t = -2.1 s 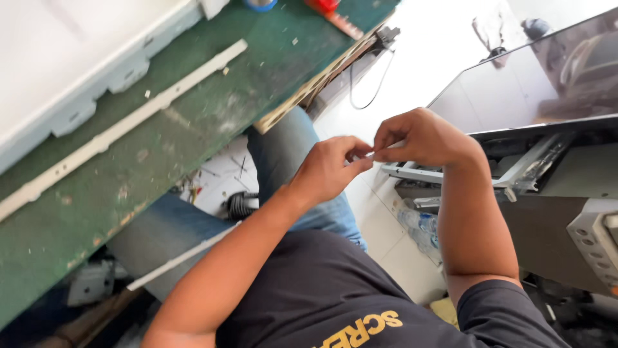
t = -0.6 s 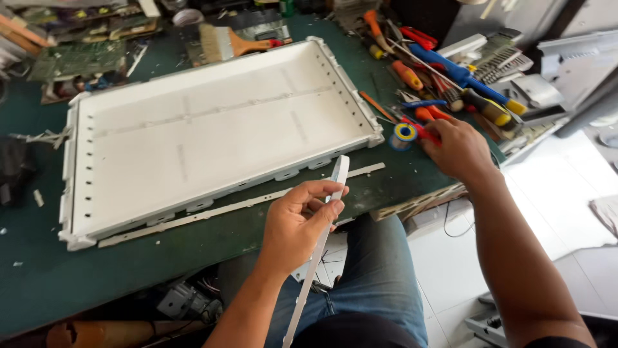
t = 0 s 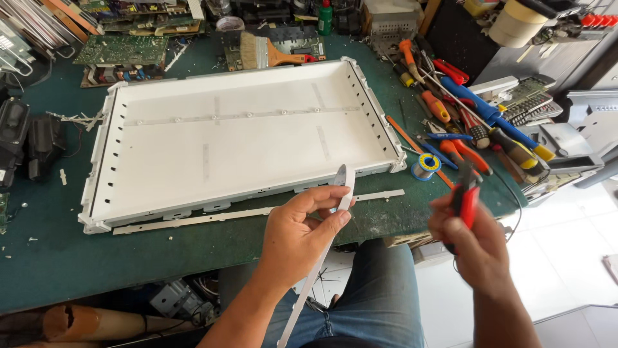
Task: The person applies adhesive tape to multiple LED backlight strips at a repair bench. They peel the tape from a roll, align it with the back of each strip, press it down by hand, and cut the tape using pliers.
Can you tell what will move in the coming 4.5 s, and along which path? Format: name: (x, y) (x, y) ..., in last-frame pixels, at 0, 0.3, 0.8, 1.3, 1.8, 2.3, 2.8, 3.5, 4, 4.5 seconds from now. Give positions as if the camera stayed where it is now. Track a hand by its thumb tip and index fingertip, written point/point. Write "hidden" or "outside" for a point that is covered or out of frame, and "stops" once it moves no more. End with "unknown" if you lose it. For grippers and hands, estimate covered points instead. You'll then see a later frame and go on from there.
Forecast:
white LED backlight strip: (309, 284) (316, 293) (321, 298) (320, 291) (319, 286) (317, 283) (305, 285) (310, 287) (317, 293) (345, 328)
roll of white adhesive tape: (344, 186) (363, 194) (368, 183) (366, 177) (359, 177) (354, 183) (342, 168) (346, 167) (363, 188) (390, 207)
red utility knife: (466, 201) (434, 187) (399, 178) (398, 187) (391, 186) (385, 176) (388, 211) (403, 212) (463, 205) (404, 202)
left hand: (347, 222)/(348, 200) (362, 232)/(366, 207) (365, 233)/(367, 202) (364, 232)/(373, 203) (360, 224)/(369, 203) (350, 221)/(359, 196) (344, 208)/(353, 184) (345, 214)/(355, 188) (360, 230)/(369, 204) (392, 279)/(380, 221)
right hand: (449, 226)/(440, 210) (390, 209)/(401, 187) (380, 169)/(382, 171) (378, 166)/(381, 172) (372, 167)/(375, 173) (365, 170)/(372, 168) (389, 224)/(385, 206) (388, 223)/(377, 210) (420, 221)/(443, 181) (390, 197)/(395, 189)

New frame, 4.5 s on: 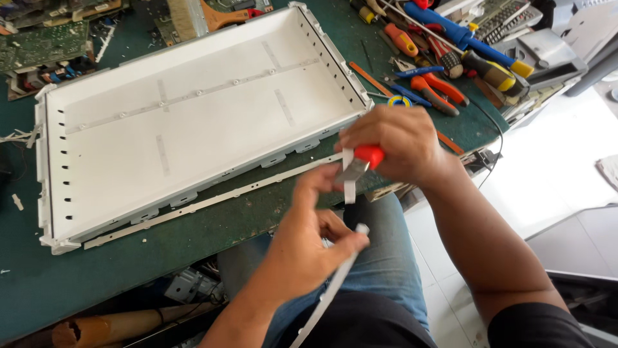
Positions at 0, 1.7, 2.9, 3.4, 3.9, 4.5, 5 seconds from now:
white LED backlight strip: (324, 300) (69, 68) (199, 126) (199, 126) (199, 126) (199, 126) hidden
white LED backlight strip: (232, 193) (232, 193) (233, 192) (246, 204) (328, 272) (315, 286) (300, 292)
roll of white adhesive tape: (348, 169) (531, 203) (478, 220) (518, 235) (477, 233) (356, 176) (356, 176)
red utility knife: (364, 159) (546, 196) (505, 199) (542, 212) (513, 219) (415, 104) (364, 106)
left hand: (364, 243)/(343, 185) outside (220, 208)/(225, 193) (232, 219)/(238, 212) (306, 288)/(312, 281) (308, 302)/(307, 285) (176, 322)/(173, 317)
right hand: (345, 159)/(350, 148) (528, 190)/(539, 186) (471, 198)/(482, 202) (509, 212)/(518, 212) (474, 204)/(491, 210) (397, 115)/(415, 117) (358, 152)/(354, 140)

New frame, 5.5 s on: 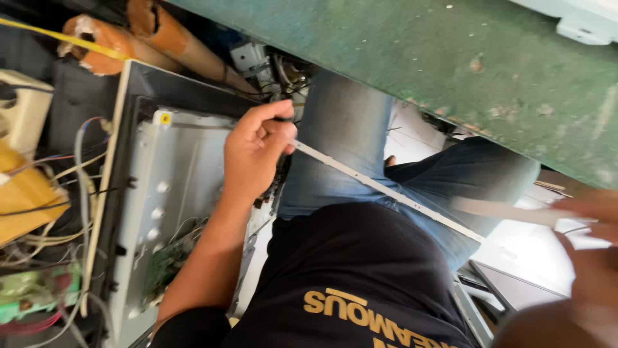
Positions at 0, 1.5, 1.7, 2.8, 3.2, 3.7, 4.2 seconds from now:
white LED backlight strip: (396, 196) (375, 185) (350, 173) (392, 199) (392, 200) (392, 201) (345, 154)
roll of white adhesive tape: (526, 215) (403, 189) (378, 189) (355, 168) (354, 166) (350, 169) (354, 174)
left hand: (294, 132)/(288, 109) (263, 133)/(267, 127) (291, 150)/(287, 139) (308, 143)/(314, 124) (306, 143)/(314, 126) (304, 145)/(315, 132) (313, 130)/(317, 122)
right hand: (570, 226)/(577, 205) (394, 185)/(392, 185) (362, 180)/(361, 183) (325, 150)/(325, 149) (323, 151)/(323, 150) (321, 153)/(320, 154) (328, 155)/(324, 145)

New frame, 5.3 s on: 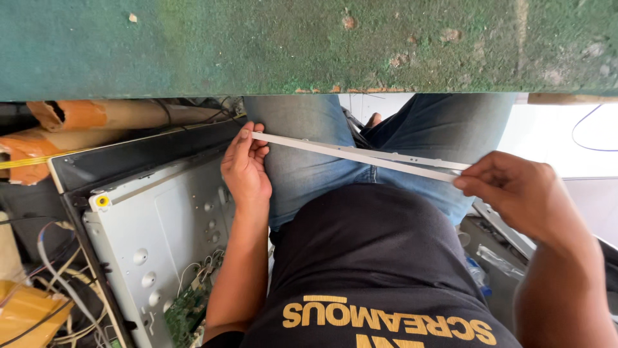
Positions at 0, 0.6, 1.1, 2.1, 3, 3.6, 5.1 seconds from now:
white LED backlight strip: (386, 156) (394, 156) (402, 158) (401, 159) stops
roll of white adhesive tape: (481, 180) (536, 197) (558, 189) (562, 187) (559, 185) (556, 186) (544, 192)
right hand: (462, 190)/(468, 189) (515, 200)/(522, 204) (548, 196)/(556, 202) (549, 189)/(541, 187) (545, 189)/(542, 190) (541, 189)/(539, 192) (535, 188)/(531, 192)

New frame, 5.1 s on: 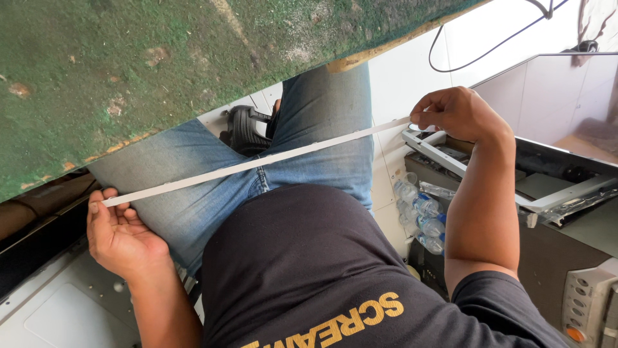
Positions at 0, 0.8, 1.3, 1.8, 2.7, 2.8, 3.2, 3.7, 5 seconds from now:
white LED backlight strip: (263, 160) (263, 161) (263, 159) (261, 158) (263, 156) (263, 155) (263, 153) (244, 164) (275, 262)
roll of white adhesive tape: (425, 124) (420, 126) (419, 121) (418, 120) (419, 120) (419, 120) (419, 121) (437, 128) (403, 128)
left hand: (98, 210)/(96, 197) (110, 213)/(84, 201) (110, 205)/(96, 200) (244, 183)/(232, 161) (245, 183)/(234, 145) (241, 171)/(231, 144) (226, 171)/(228, 148) (326, 172)/(329, 140) (387, 212)/(398, 130)
right hand: (416, 124)/(416, 128) (417, 119)/(418, 126) (419, 116)/(418, 120) (415, 114)/(417, 118) (419, 114)/(416, 119) (415, 114)/(418, 122) (419, 115)/(417, 120) (427, 134)/(421, 136) outside

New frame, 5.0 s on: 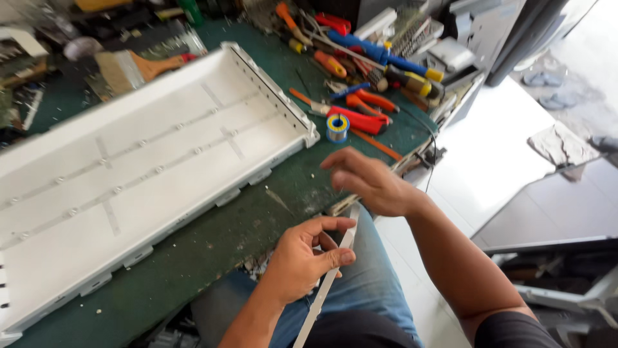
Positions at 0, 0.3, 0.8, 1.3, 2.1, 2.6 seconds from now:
white LED backlight strip: (315, 307) (285, 306) (242, 312) (243, 316) (252, 320) (285, 318)
roll of white adhesive tape: (351, 224) (314, 203) (247, 192) (245, 184) (269, 187) (302, 196)
red utility knife: (355, 119) (352, 115) (383, 113) (302, 207) (340, 201) (334, 172)
left hand: (356, 259)/(356, 229) (321, 233)/(314, 204) (270, 224)/(257, 198) (270, 222)/(257, 194) (267, 228)/(256, 197) (318, 246)/(309, 208)
right hand: (340, 180)/(325, 173) (359, 135)/(357, 113) (384, 124)/(376, 121) (327, 206)/(304, 198) (359, 213)/(333, 195) (311, 189)/(313, 179)

